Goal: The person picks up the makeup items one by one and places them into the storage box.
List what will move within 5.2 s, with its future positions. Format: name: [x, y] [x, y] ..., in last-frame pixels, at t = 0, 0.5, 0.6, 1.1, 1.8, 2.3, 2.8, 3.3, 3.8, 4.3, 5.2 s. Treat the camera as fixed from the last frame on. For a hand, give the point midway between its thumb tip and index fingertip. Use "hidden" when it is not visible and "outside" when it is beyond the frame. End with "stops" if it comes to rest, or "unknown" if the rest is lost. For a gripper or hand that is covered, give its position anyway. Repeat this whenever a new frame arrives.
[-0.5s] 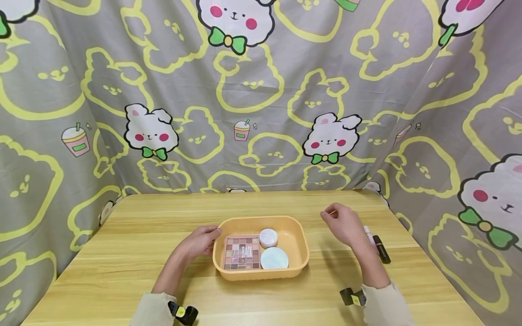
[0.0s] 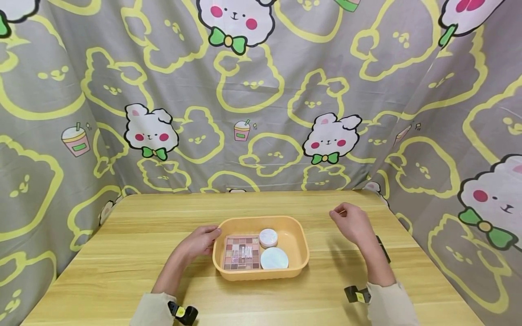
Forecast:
white cosmetic tube with dark end: [364, 249] [364, 249] [364, 249] [364, 249] [363, 249] [360, 249] [360, 250] [360, 250] [360, 250] [357, 244] [347, 238]
right hand: [334, 215] [344, 216] [347, 217] [354, 224] [355, 234] [357, 240] [360, 244] [359, 245] [359, 244] [358, 241] [349, 236]

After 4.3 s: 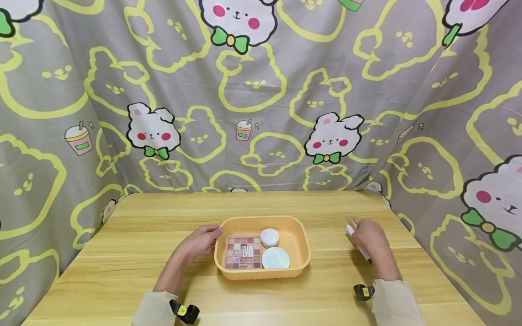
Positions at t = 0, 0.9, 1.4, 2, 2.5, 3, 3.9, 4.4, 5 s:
white cosmetic tube with dark end: [359, 244] [349, 238] [343, 233] [338, 229] [333, 226] [324, 224] [306, 227] [297, 231] [292, 241]
right hand: [359, 241] [351, 236] [345, 232] [339, 226] [333, 223] [325, 220] [305, 223] [296, 226] [287, 230]

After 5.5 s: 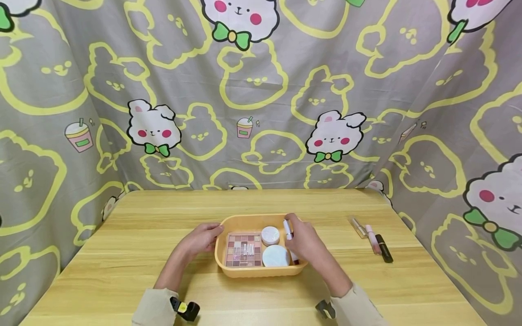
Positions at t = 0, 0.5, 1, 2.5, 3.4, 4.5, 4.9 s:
right hand: [288, 231] [287, 234] [288, 236] [286, 244] [291, 250] [289, 242] [294, 221]

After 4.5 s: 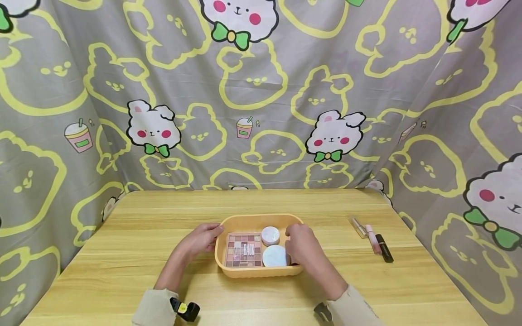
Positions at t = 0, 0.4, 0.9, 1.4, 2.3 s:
right hand: [289, 242] [294, 221] [314, 209] [334, 205] [366, 212]

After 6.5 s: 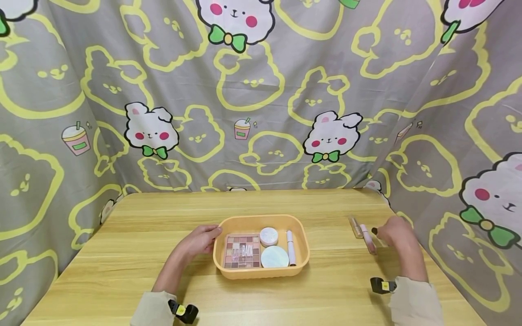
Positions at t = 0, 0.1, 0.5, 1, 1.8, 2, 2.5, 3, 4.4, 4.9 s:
black lipstick: hidden hidden [374, 223] [368, 218] [365, 213] [364, 213] [362, 212] [359, 212] [351, 209] [338, 211]

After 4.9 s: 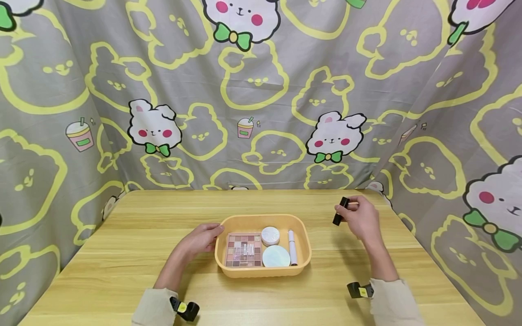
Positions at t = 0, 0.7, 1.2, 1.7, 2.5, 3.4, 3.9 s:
black lipstick: [341, 211] [324, 210] [311, 213] [297, 217] [284, 227] [285, 234] [284, 234]
right hand: [343, 204] [324, 202] [313, 207] [296, 210] [282, 222] [283, 227] [282, 228]

